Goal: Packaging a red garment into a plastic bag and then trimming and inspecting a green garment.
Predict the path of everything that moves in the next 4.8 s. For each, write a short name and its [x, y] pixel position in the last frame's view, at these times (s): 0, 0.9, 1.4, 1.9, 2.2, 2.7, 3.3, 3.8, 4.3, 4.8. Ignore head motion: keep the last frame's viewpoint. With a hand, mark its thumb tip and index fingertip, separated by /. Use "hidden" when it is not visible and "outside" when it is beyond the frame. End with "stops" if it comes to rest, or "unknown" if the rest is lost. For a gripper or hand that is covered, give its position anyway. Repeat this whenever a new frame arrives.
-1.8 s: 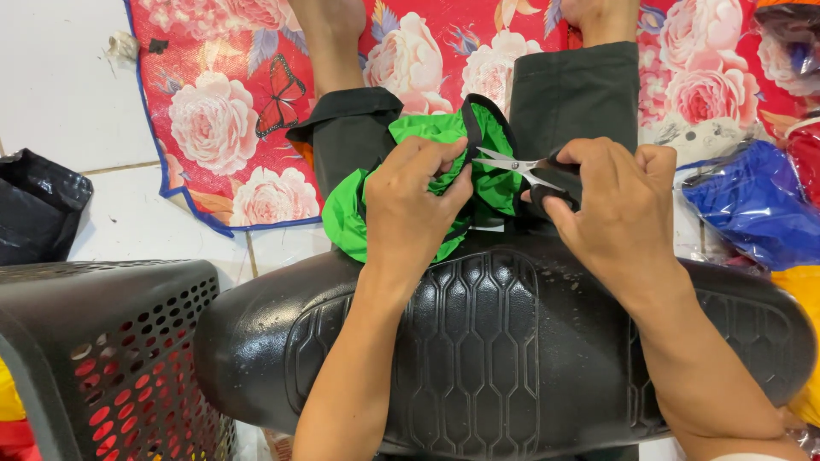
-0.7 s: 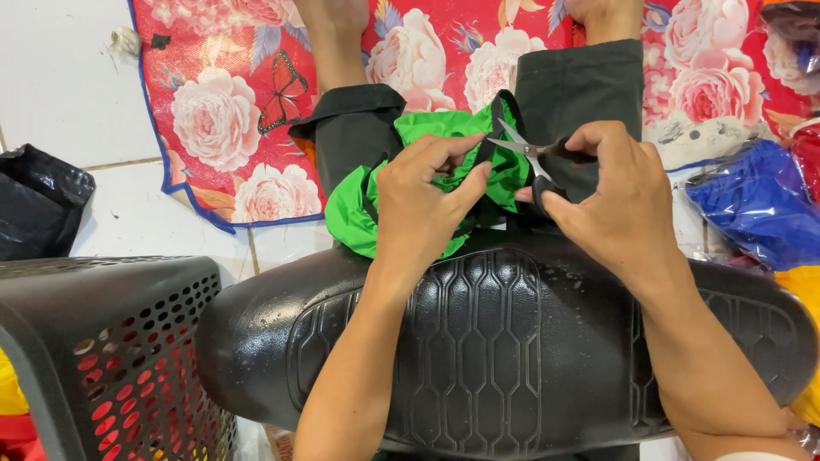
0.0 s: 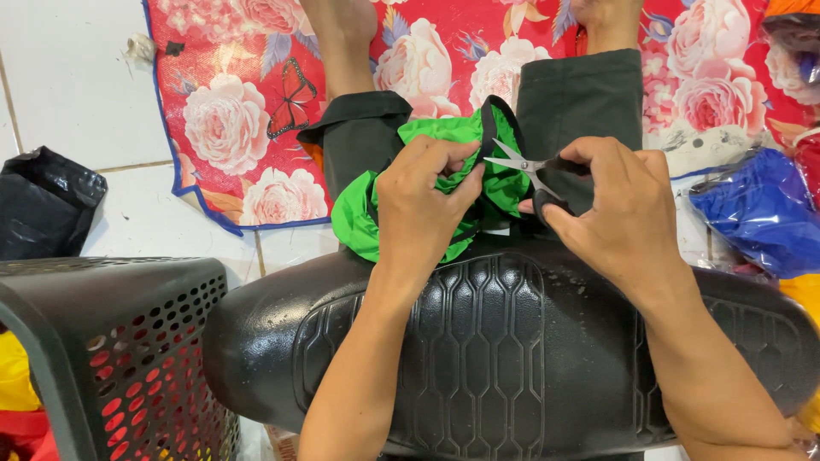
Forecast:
small black-handled scissors: [532, 168] [528, 177] [522, 183] [524, 174] [533, 163] stops
left hand: [477, 172]/[473, 148] [483, 169]/[474, 150] [495, 162]/[482, 148] [506, 159]/[495, 142] [506, 163]/[494, 144] [501, 172]/[494, 148] [503, 171]/[487, 143] stops
right hand: [538, 200]/[568, 158] [509, 219]/[562, 166] [501, 226]/[550, 175] [526, 209]/[558, 164] [542, 202]/[579, 157] [549, 201]/[577, 153] [554, 192]/[570, 162] [563, 187]/[571, 169] [561, 184]/[567, 174] [565, 178]/[570, 189]

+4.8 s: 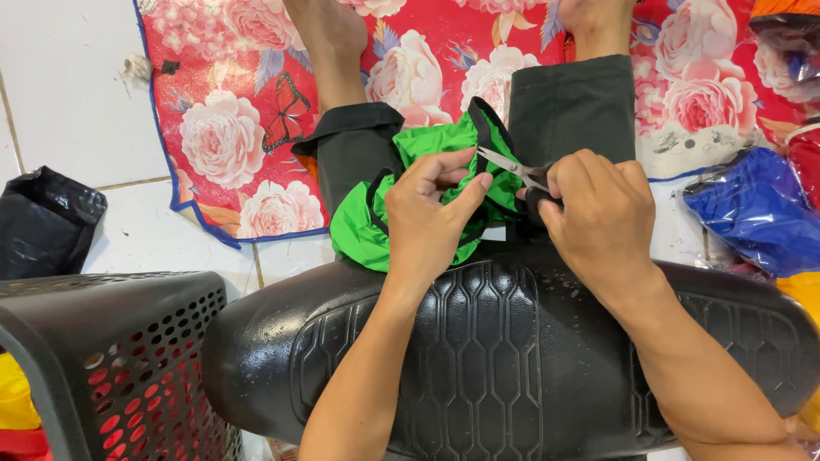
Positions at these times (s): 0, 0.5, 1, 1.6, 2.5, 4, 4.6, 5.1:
small black-handled scissors: [524, 172] [536, 158] [525, 167] [521, 174] [527, 170] [531, 176] [532, 178] [597, 148]
right hand: [553, 182]/[557, 193] [534, 177]/[575, 180] [533, 199]/[562, 173] [542, 202]/[555, 181] [534, 193]/[561, 180] [555, 184]/[559, 175] [559, 178]/[553, 184] [582, 175]/[611, 164]

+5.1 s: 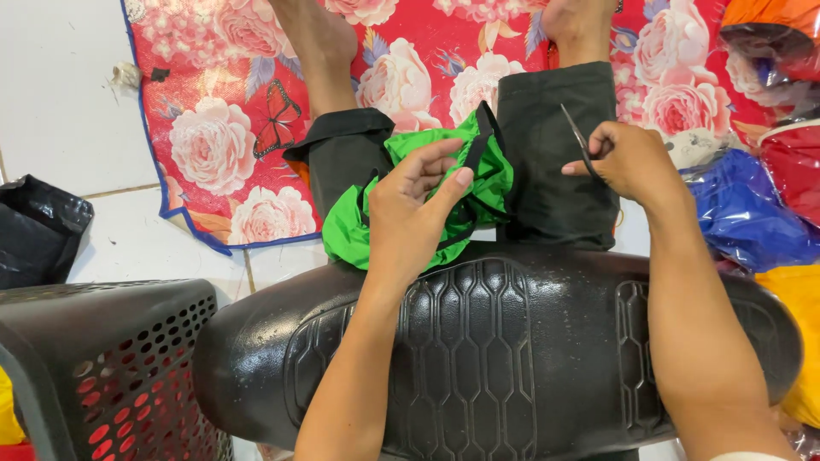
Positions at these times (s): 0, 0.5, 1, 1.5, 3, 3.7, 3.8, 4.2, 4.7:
green garment with black trim: [425, 186] [435, 183] [417, 193] [414, 190] [452, 157] [508, 160] [504, 160] [468, 176] [450, 185]
small black-handled scissors: [584, 147] [573, 137] [497, 179] [582, 91] hidden hidden hidden hidden [607, 167]
left hand: [466, 178]/[460, 147] [450, 172]/[450, 150] [522, 195]/[507, 173] [503, 233]/[489, 165] [299, 120]/[295, 109] [377, 163]/[393, 129] [383, 165]/[394, 118] [426, 186]/[408, 108] [434, 189]/[430, 118]
right hand: [570, 174]/[598, 162] [558, 163]/[586, 149] [493, 191]/[518, 186] [586, 115]/[596, 96] [616, 121]/[603, 128] [699, 76]/[702, 76] [697, 72]/[700, 72] [599, 117]/[612, 88] [484, 198]/[470, 191]

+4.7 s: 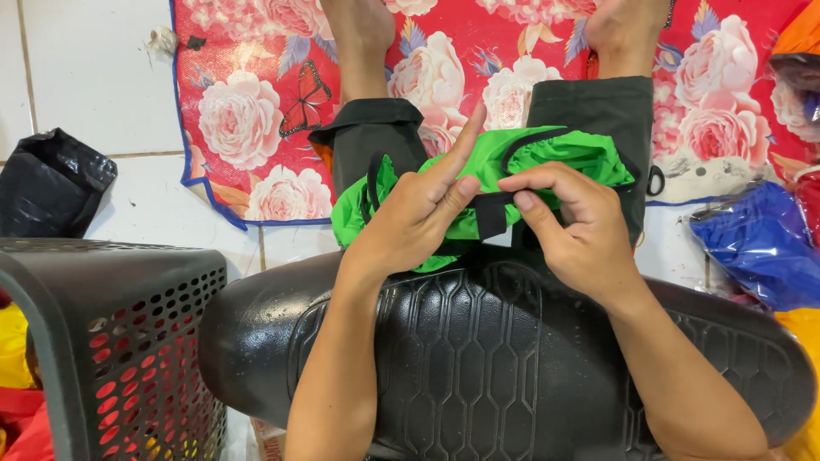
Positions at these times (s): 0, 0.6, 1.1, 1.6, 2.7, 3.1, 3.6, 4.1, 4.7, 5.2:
green garment with black trim: [487, 182] [473, 184] [481, 175] [521, 148] [513, 161] [517, 169] [522, 176] [522, 164] [524, 181] [534, 192]
left hand: [470, 183]/[477, 112] [454, 178]/[458, 132] [382, 147]/[375, 106] [353, 129]/[339, 92] [474, 190]/[484, 167] [468, 187]/[455, 172] [457, 181]/[460, 182] [494, 201]/[490, 186] [451, 172]/[445, 130] [464, 183]/[466, 187]
right hand: [519, 199]/[506, 190] [524, 188]/[531, 165] [495, 203]/[495, 215] [729, 118]/[751, 116] [499, 193]/[498, 170] [601, 153]/[623, 199] [610, 142]/[611, 173] [506, 202]/[498, 184] [608, 179]/[596, 172] [626, 170]/[609, 165]

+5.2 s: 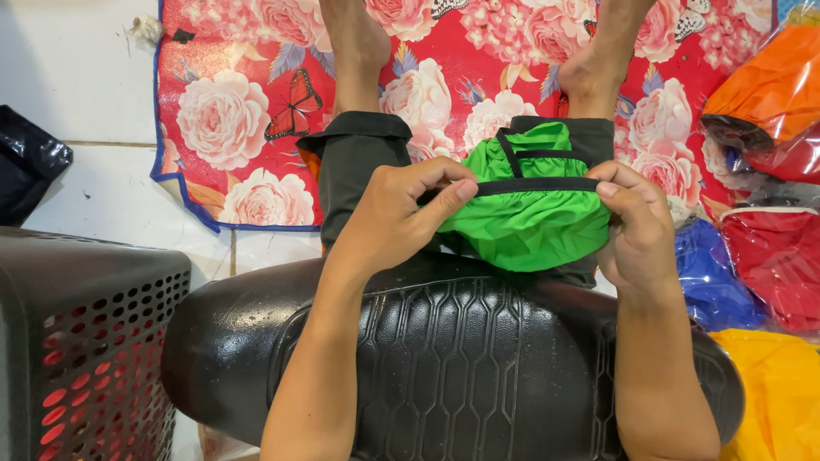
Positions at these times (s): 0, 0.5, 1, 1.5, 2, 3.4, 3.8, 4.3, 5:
green garment with black trim: [528, 202] [519, 193] [552, 177] [539, 164] [527, 155] [502, 185] [506, 167] [464, 158] [475, 157]
left hand: [468, 188]/[468, 193] [446, 164]/[454, 143] [400, 143]/[401, 122] [404, 140]/[403, 129] [418, 142]/[397, 140] [490, 189]/[505, 171] [468, 160]/[472, 145] [486, 173]/[488, 150] [531, 211]/[546, 192]
right hand: [605, 189]/[591, 183] [586, 220]/[590, 201] [747, 187]/[735, 175] [713, 157]/[732, 156] [661, 175]/[686, 164] [559, 220]/[572, 228] [629, 205]/[656, 216] [555, 203]/[593, 182] [548, 222]/[552, 220]

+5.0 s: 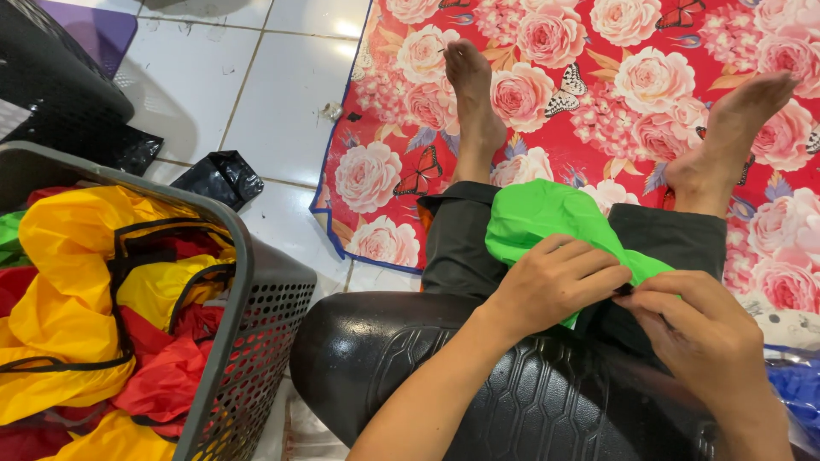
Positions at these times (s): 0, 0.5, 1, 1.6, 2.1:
green garment with black trim: [564, 237] [571, 240] [570, 230] [617, 235] [686, 260]
left hand: [613, 286]/[627, 270] [594, 271]/[619, 246] [518, 217]/[533, 186] [502, 211]/[512, 181] [492, 206]/[499, 184]
right hand: [632, 303]/[635, 300] [640, 309]/[646, 317] [630, 307]/[649, 336] [779, 278]/[777, 318] outside

